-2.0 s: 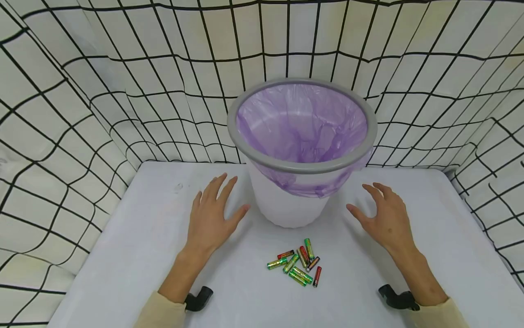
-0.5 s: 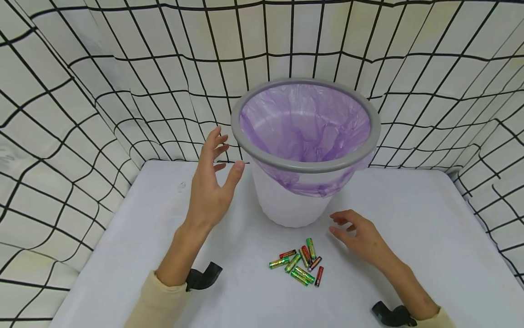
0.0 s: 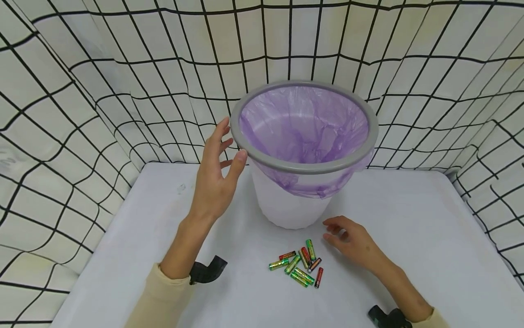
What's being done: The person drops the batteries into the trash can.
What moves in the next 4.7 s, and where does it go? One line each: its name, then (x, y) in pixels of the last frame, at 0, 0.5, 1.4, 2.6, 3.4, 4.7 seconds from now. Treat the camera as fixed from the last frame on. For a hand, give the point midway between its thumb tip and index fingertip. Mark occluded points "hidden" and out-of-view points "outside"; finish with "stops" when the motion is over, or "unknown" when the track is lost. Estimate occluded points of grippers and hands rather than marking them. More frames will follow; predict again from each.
green and gold battery: (311, 249) (311, 249) (311, 249) (312, 246) (323, 236) (348, 214)
left hand: (227, 136) (236, 131) stops
right hand: (314, 231) (307, 236) (299, 244) (299, 247) (309, 237) (335, 216)

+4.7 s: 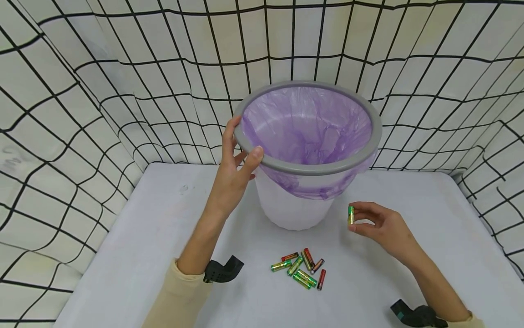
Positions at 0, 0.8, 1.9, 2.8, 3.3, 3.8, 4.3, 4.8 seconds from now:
green and gold battery: (351, 215) (371, 196) (393, 168) (390, 148) (385, 136) (374, 127) hidden hidden
right hand: (338, 217) (358, 199) (382, 171) (379, 150) (373, 141) (364, 129) (359, 132) (367, 143)

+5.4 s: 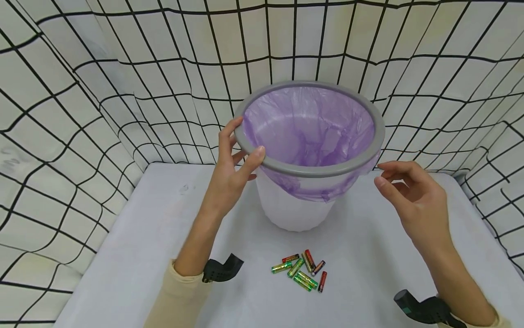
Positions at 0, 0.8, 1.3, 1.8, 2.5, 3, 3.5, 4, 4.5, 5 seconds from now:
right hand: (367, 176) (346, 202) (333, 218) (326, 228) (314, 248) (309, 258) (310, 262) stops

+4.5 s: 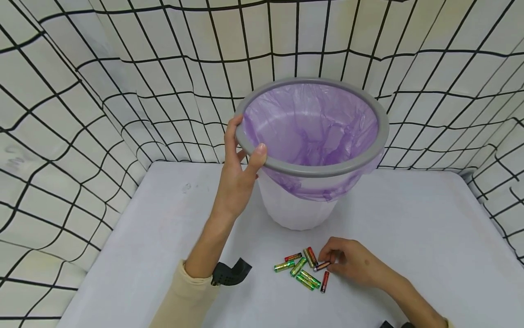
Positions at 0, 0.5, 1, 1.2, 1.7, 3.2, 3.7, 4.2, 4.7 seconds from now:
black and copper battery: (323, 266) (324, 262) (328, 252) (329, 249) (339, 240) (374, 208) (383, 197) (390, 187) (398, 177)
right hand: (314, 264) (315, 263) (319, 254) (320, 251) (330, 242) (365, 211) (374, 201) (382, 191) (389, 181)

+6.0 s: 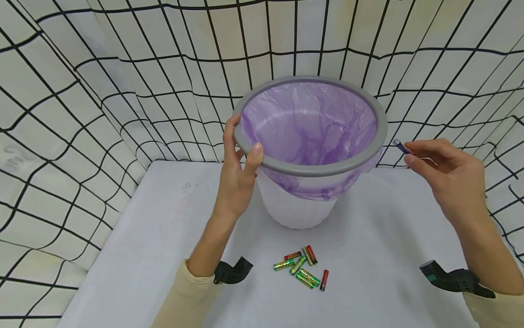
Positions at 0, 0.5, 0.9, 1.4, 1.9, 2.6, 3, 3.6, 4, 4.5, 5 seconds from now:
black and copper battery: (403, 148) (401, 136) (395, 127) (387, 120) (380, 115) (347, 149) hidden hidden hidden hidden hidden
right hand: (395, 153) (394, 142) (389, 132) (382, 125) (376, 120) (363, 118) (371, 120) (385, 137) (383, 157) (373, 177) (363, 193)

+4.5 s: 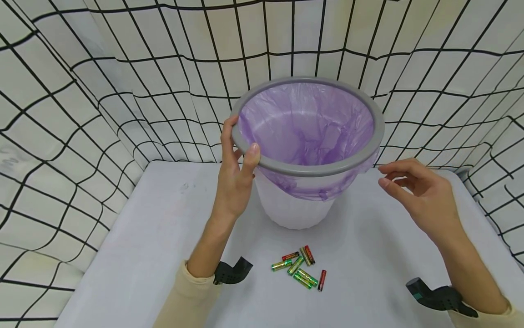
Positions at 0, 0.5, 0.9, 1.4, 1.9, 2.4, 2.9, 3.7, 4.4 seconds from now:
right hand: (370, 177) (361, 193) (348, 209) (331, 228) (320, 244) (314, 264) (314, 275) (314, 280) (319, 273)

